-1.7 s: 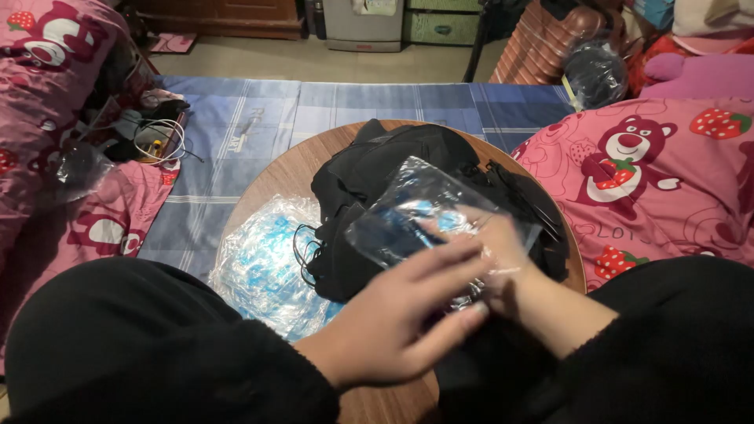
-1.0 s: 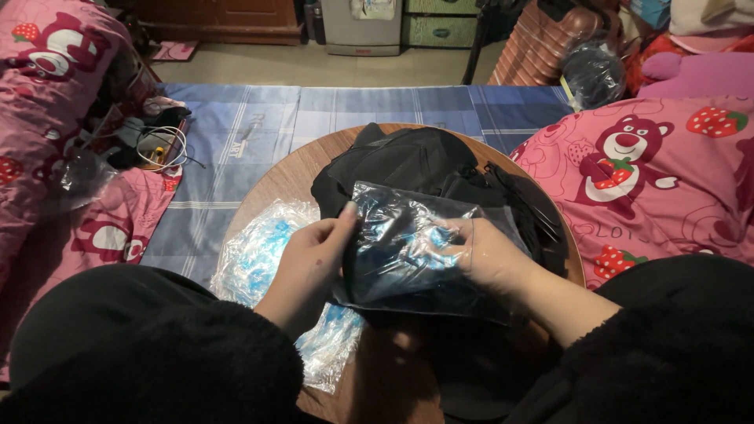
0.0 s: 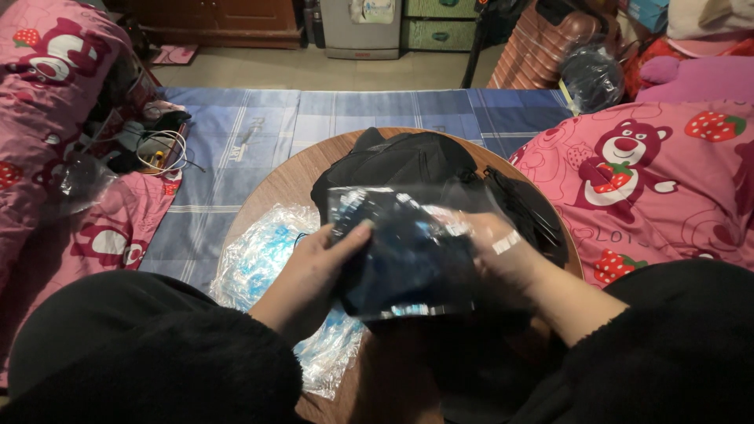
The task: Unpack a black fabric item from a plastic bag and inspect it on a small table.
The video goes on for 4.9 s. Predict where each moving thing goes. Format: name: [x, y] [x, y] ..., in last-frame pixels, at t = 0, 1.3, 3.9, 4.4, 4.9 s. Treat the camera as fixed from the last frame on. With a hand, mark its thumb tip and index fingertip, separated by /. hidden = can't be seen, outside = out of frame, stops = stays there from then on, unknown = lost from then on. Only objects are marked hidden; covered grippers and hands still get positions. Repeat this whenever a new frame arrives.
clear plastic bag of black masks: [406, 253] [408, 238] hidden hidden hidden
left hand: [380, 225]/[380, 237] [419, 263]/[401, 259] [405, 308]/[398, 323] [404, 311]/[397, 323] [404, 303]/[399, 316]
right hand: [420, 210]/[409, 234] [419, 219]/[426, 214] unknown

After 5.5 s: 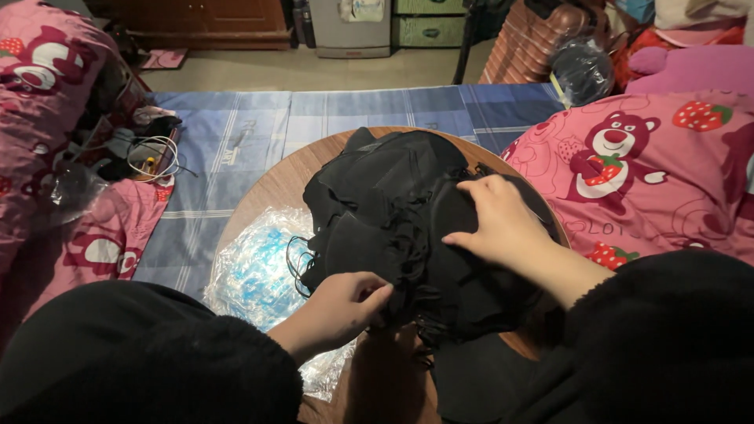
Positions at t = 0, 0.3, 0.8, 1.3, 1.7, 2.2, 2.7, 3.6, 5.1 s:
black face mask: [457, 218] [458, 215] [456, 218] [435, 256] [407, 284] [380, 258] [382, 257] hidden hidden
black face mask: hidden hidden hidden hidden hidden [457, 222] [457, 218] [416, 244] [406, 277]
left hand: [390, 290]/[391, 301] [392, 288]/[394, 294] [395, 289]/[394, 290] [395, 245]/[401, 281] [399, 259]/[417, 286] [384, 245]/[405, 268] [385, 246]/[403, 279] [375, 234]/[408, 267] [400, 261]/[405, 281]
right hand: [448, 243]/[460, 188] [451, 242]/[470, 200] [451, 242]/[470, 188] [424, 218]/[437, 203] [421, 222]/[426, 217] [453, 223]/[469, 198] [451, 227]/[472, 201] [426, 216]/[432, 213] [400, 244]/[391, 207]

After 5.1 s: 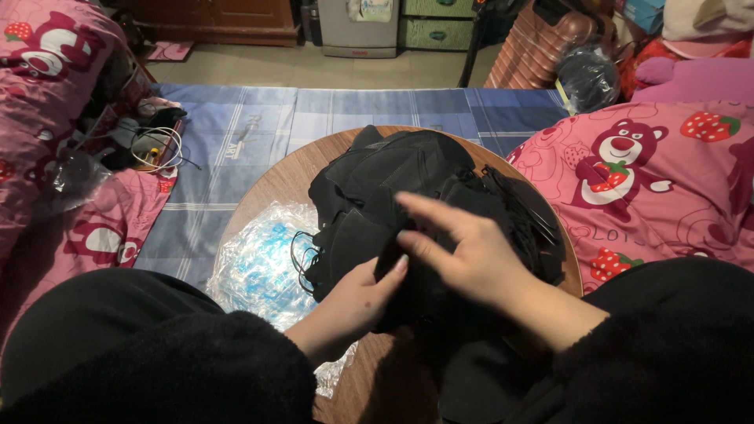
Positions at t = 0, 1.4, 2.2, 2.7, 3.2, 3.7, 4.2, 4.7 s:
black face mask: [412, 277] [397, 252] [393, 260] hidden hidden hidden hidden hidden
black face mask: hidden [464, 221] [455, 208] [406, 264] [406, 266] [409, 271] [412, 296] [385, 249]
left hand: [406, 260]/[410, 281] [376, 229]/[407, 274] [384, 232]/[394, 287] [404, 238]/[410, 294] [406, 243]/[409, 302] [404, 257]/[409, 287] [405, 258]/[400, 302] [362, 203]/[384, 252]
right hand: [407, 243]/[399, 206] [458, 238]/[480, 201] [476, 182]/[479, 174] [414, 234]/[418, 234] [410, 241]/[415, 238] [409, 242]/[406, 212] [400, 268]/[384, 232] [442, 226]/[451, 207]

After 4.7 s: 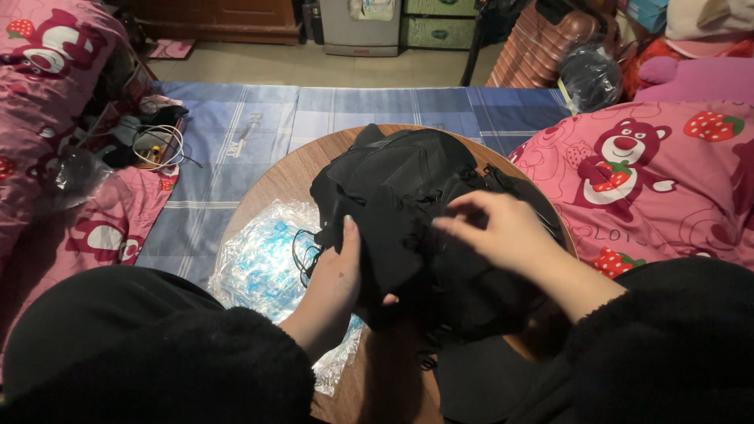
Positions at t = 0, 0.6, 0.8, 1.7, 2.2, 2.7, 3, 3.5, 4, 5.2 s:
black face mask: [386, 245] [400, 261] [404, 264] hidden hidden hidden hidden hidden hidden hidden
black face mask: [470, 215] [470, 215] [466, 219] [421, 243] [404, 262] [406, 264] [406, 264] [413, 291] [408, 275] [393, 247]
left hand: [364, 199]/[386, 249] [384, 225]/[406, 287] [386, 227]/[405, 306] [384, 226]/[416, 286] [406, 240]/[408, 292] [406, 244]/[405, 296] [404, 248]/[408, 295] [414, 271]/[408, 294] [408, 247]/[407, 297] [373, 221]/[405, 266]
right hand: [443, 224]/[452, 205] [459, 236]/[481, 198] [456, 237]/[486, 203] [429, 217]/[438, 220] [412, 232]/[421, 234] [410, 236]/[420, 239] [410, 238]/[419, 241] [399, 264]/[384, 236] [407, 254]/[399, 213] [480, 185]/[492, 173]

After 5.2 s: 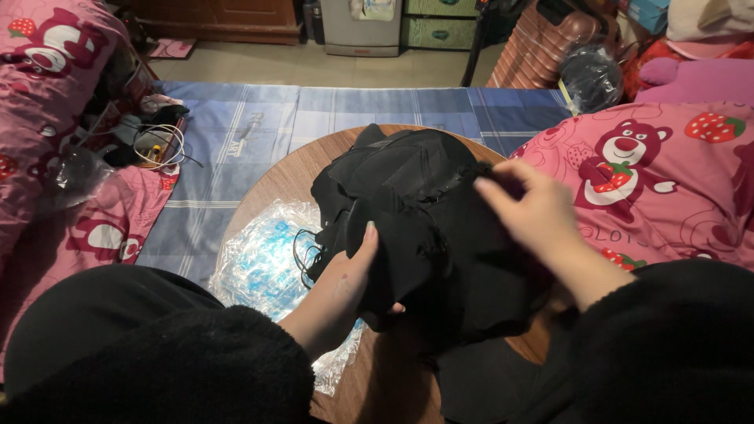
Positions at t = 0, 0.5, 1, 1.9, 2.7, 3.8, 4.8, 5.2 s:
black face mask: [469, 218] [448, 208] [414, 256] [408, 264] [412, 297] [410, 264] [410, 265] [396, 255]
black face mask: hidden hidden hidden hidden hidden [534, 215] [538, 146] [500, 155]
left hand: [374, 222]/[406, 266] [380, 226]/[396, 284] [392, 224]/[413, 276] [406, 242]/[414, 293] [412, 274]/[414, 297] [398, 240]/[413, 284] [394, 235]/[406, 285] [379, 225]/[415, 271]
right hand: [481, 186]/[493, 174] [473, 184]/[477, 173] [417, 226]/[421, 225] [414, 232]/[413, 230] [393, 267]/[380, 238] [531, 199]/[569, 207] [549, 159]/[557, 166] [526, 140]/[537, 133]

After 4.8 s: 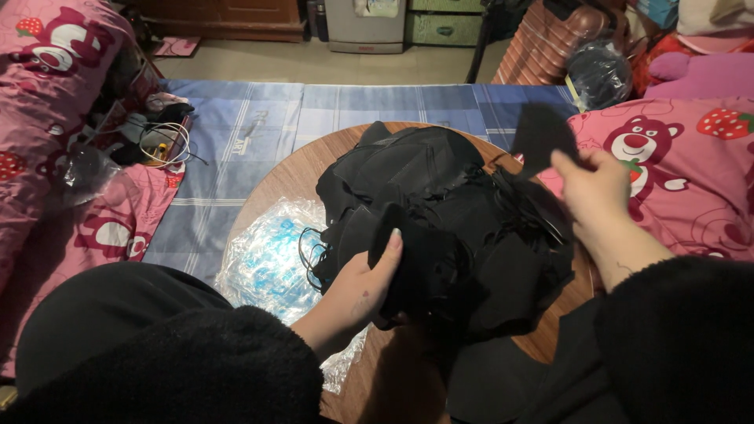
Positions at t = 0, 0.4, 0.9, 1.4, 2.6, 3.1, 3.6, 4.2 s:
black face mask: [415, 259] [401, 250] hidden hidden hidden hidden hidden hidden
black face mask: [544, 141] [506, 150] [418, 239] [410, 255] [413, 293] [403, 248] [389, 242] [391, 246]
black face mask: hidden hidden hidden hidden hidden hidden [519, 202] [539, 201]
left hand: [399, 230]/[411, 280] [384, 220]/[420, 267] [389, 218]/[419, 258] [410, 234]/[413, 287] [425, 269]/[419, 299] [390, 212]/[384, 272] [359, 207]/[375, 246] [366, 208]/[378, 248]
right hand: [555, 155]/[564, 162] [532, 135]/[544, 128] [419, 221]/[417, 192] [416, 226]/[404, 203] [394, 261]/[380, 232] [435, 254]/[428, 208] [508, 177]/[527, 181] [532, 207]/[573, 218]

